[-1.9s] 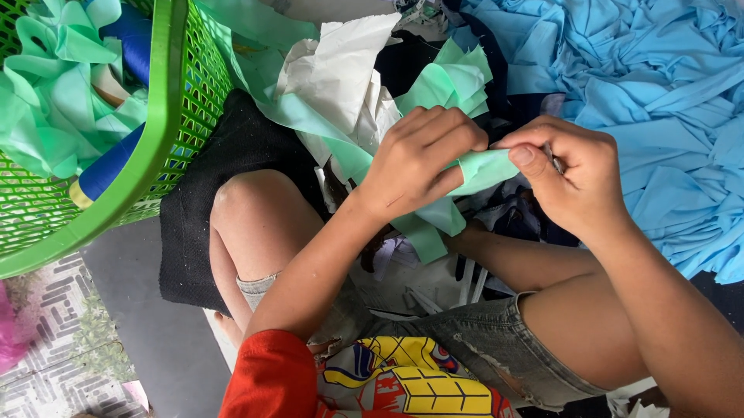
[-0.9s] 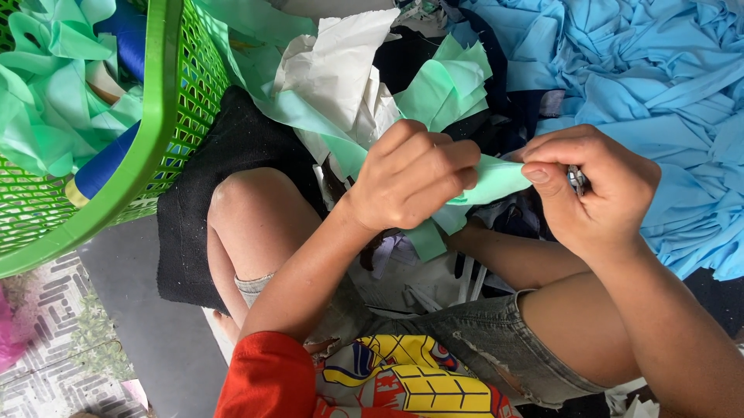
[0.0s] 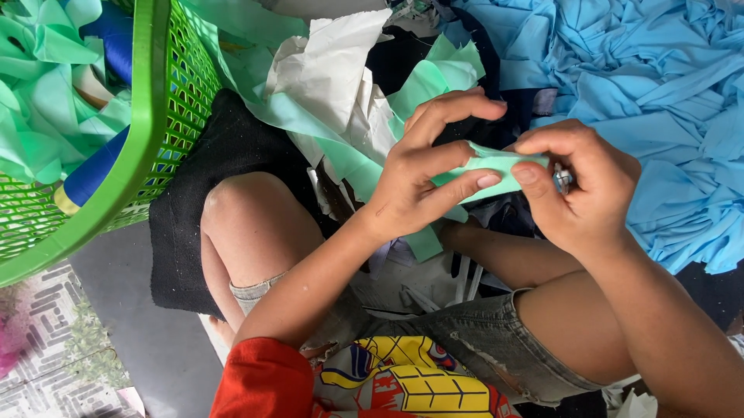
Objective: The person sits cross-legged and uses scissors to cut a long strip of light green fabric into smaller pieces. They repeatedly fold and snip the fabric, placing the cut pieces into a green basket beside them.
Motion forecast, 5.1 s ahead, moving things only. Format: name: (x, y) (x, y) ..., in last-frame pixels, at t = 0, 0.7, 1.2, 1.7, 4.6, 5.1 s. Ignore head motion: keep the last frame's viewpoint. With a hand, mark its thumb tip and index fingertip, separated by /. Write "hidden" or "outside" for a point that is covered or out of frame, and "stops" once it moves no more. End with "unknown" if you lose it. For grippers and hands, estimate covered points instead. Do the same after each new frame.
folded light green fabric strip: (494, 170) (495, 165) (494, 174) (496, 167) (583, 141) (592, 143)
small metal scissors: (563, 178) (562, 194) (552, 194) (574, 175) hidden hidden
left hand: (491, 175)/(480, 176) (499, 180)/(488, 168) (496, 184)/(490, 159) (499, 195)/(493, 155) (514, 189)/(530, 179) (524, 193)/(534, 180)
right hand: (524, 159)/(528, 148) (513, 157)/(522, 157) (498, 173)/(510, 167) (524, 154)/(535, 153) unknown

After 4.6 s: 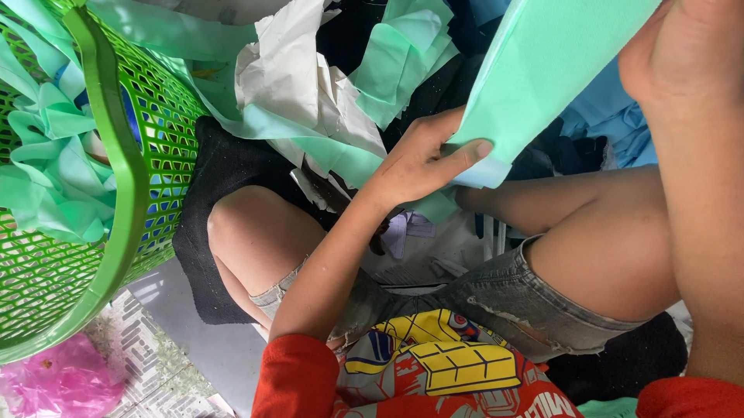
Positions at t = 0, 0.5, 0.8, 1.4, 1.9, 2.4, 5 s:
folded light green fabric strip: (541, 70) (544, 70) (544, 71) (431, 129) (381, 115) (422, 139) (550, 74)
small metal scissors: hidden hidden hidden (524, 195) (442, 222) hidden hidden
left hand: (479, 145)/(495, 128) (485, 148)/(492, 131) (484, 153)/(486, 140) (369, 93)/(396, 61) (346, 76)/(297, 19) (416, 119)/(394, 61) (510, 147)/(510, 150)

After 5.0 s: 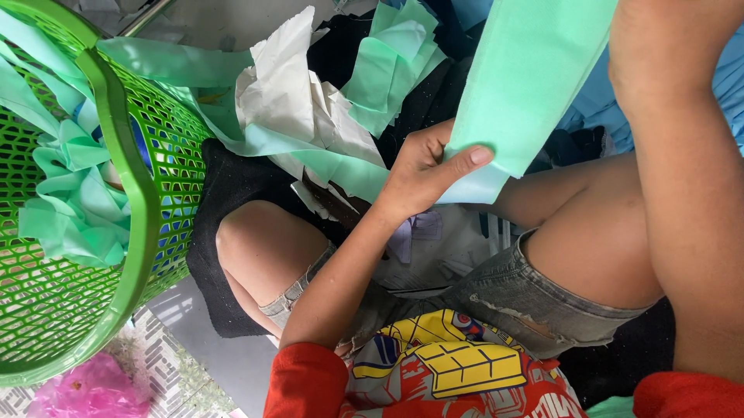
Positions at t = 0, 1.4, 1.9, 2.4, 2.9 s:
folded light green fabric strip: (529, 75) (531, 67) (412, 146) (412, 141) (424, 134)
small metal scissors: hidden hidden (489, 188) (491, 120) hidden
left hand: (490, 151)/(492, 153) (480, 135)/(486, 124) (355, 91)/(390, 89) (399, 138)/(370, 92) (412, 131)/(423, 106)
right hand: (608, 6)/(633, 51) outside (430, 207)/(424, 191) (441, 156)/(441, 93) (441, 119)/(456, 107)

